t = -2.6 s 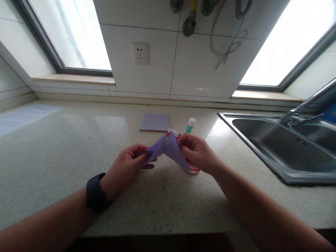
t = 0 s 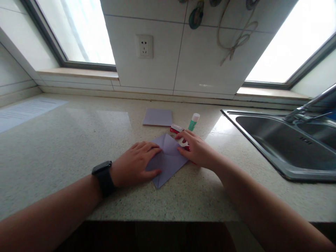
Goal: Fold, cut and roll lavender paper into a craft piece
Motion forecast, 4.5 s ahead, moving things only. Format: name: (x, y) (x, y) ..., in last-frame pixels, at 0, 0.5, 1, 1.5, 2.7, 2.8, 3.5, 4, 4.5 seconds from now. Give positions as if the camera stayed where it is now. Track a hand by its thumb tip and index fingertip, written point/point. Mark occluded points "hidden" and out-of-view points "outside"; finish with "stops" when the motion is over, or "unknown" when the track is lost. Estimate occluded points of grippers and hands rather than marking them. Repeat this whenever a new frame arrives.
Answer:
creased lavender paper square: (165, 160) (164, 161) (164, 162) (158, 171) (158, 172) (158, 172) (156, 169) (155, 164) (155, 164)
red-handled scissors: (185, 147) (191, 151) (192, 151) (197, 149) (186, 137) (186, 137) (185, 137) (186, 132) (180, 134)
left hand: (161, 171)/(163, 151) (162, 181)/(161, 149) (163, 183)/(161, 149) (160, 160)/(158, 148) (159, 163)/(162, 150) (159, 163)/(162, 151) (155, 153)/(158, 145) (153, 145)/(154, 140) (153, 145)/(154, 139)
right hand: (179, 148)/(174, 140) (181, 151)/(182, 146) (193, 151)/(194, 151) (202, 152)/(204, 151) (184, 141)/(185, 138) (184, 142)/(185, 139) (185, 141)/(190, 133) (189, 135)/(189, 135) (182, 153)/(180, 150)

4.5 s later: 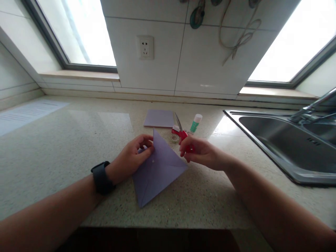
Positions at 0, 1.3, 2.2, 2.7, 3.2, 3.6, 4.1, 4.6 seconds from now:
creased lavender paper square: (157, 167) (159, 184) (174, 188) stops
red-handled scissors: (183, 136) (181, 135) (180, 133) (178, 134) (190, 132) (186, 139) (179, 145) (179, 146)
left hand: (154, 147)/(156, 141) (169, 156)/(172, 152) (172, 158)/(173, 158) (170, 156)/(170, 159) (168, 153)/(167, 155) (169, 150)/(167, 155) (169, 153)/(167, 155) (169, 154)/(168, 156)
right hand: (185, 156)/(182, 152) (183, 153)/(182, 156) (177, 146)/(178, 150) (179, 144)/(173, 145) (193, 133)/(189, 125) (179, 144)/(182, 134) (173, 152)/(179, 139) (172, 155)/(178, 140)

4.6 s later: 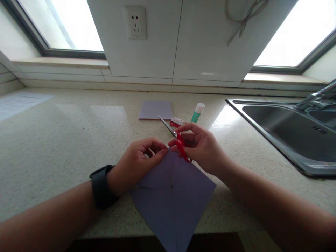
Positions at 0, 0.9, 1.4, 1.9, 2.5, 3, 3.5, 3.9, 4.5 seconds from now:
creased lavender paper square: (172, 193) (170, 184) (175, 191) (174, 189) (174, 184) stops
red-handled scissors: (179, 141) (189, 134) (183, 137) (182, 139) (183, 139) (179, 147) (180, 143) (178, 149) (180, 145)
left hand: (167, 150)/(167, 152) (165, 145)/(163, 149) (167, 155)/(168, 155) (165, 155)/(167, 155) (163, 156)/(166, 158) (162, 156)/(166, 157) (163, 159)/(168, 161) (165, 159)/(171, 159) (166, 159)/(171, 151)
right hand: (172, 152)/(178, 133) (178, 143)/(186, 132) (172, 149)/(178, 135) (172, 152)/(177, 136) (174, 154)/(179, 137) (171, 165)/(175, 139) (172, 157)/(176, 139) (171, 166)/(173, 143) (171, 160)/(175, 141)

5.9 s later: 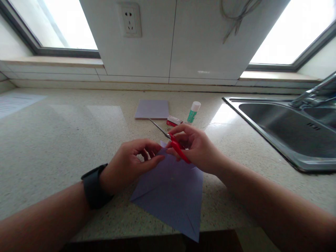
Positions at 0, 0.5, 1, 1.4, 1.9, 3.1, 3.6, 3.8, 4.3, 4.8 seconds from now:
creased lavender paper square: (171, 186) (169, 184) (163, 183) (163, 181) (165, 179) (164, 173) (164, 170) stops
red-handled scissors: (174, 143) (176, 139) (187, 136) (191, 139) (193, 140) (206, 140) stops
left hand: (163, 157)/(163, 152) (161, 152)/(161, 148) (156, 142)/(154, 149) (151, 144)/(149, 138) (169, 184)/(158, 152) (169, 184)/(162, 144) (161, 190)/(163, 142) (161, 192)/(163, 142) (161, 199)/(163, 141) (150, 146)/(146, 126)
right hand: (165, 156)/(170, 138) (169, 150)/(172, 134) (187, 140)/(185, 132) (190, 140)/(194, 138) (196, 141)/(198, 139) (169, 185)/(164, 142) (171, 190)/(164, 140) (172, 191)/(164, 140) (172, 195)/(163, 139) (184, 135)/(179, 129)

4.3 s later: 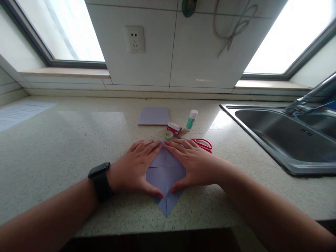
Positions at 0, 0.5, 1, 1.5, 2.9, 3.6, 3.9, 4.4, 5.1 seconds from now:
left hand: (162, 199)/(164, 146) (152, 151)/(148, 132) (144, 143)/(144, 131) (144, 143)/(144, 132) (144, 143)/(144, 131) (144, 143)/(145, 132) (144, 143)/(144, 132) (144, 143)/(144, 132) (142, 141)/(140, 125)
right hand: (172, 195)/(164, 144) (183, 140)/(178, 135) (165, 128)/(161, 125) (155, 127)/(155, 122) (157, 122)/(158, 123) (156, 124)/(157, 122) (158, 123)/(160, 124) (159, 124)/(158, 126) (156, 126)/(156, 128)

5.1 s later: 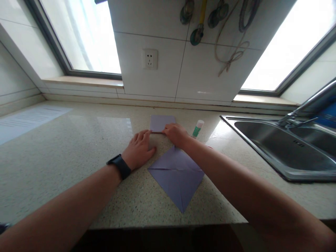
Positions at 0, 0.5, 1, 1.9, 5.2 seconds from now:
stack of colored paper with lavender top: (162, 125) (160, 126) (160, 126) (157, 124) (184, 105)
left hand: (155, 146)/(153, 132) (152, 145)/(153, 138) (152, 145)/(153, 139) (134, 125)/(140, 125) (148, 131)/(129, 118)

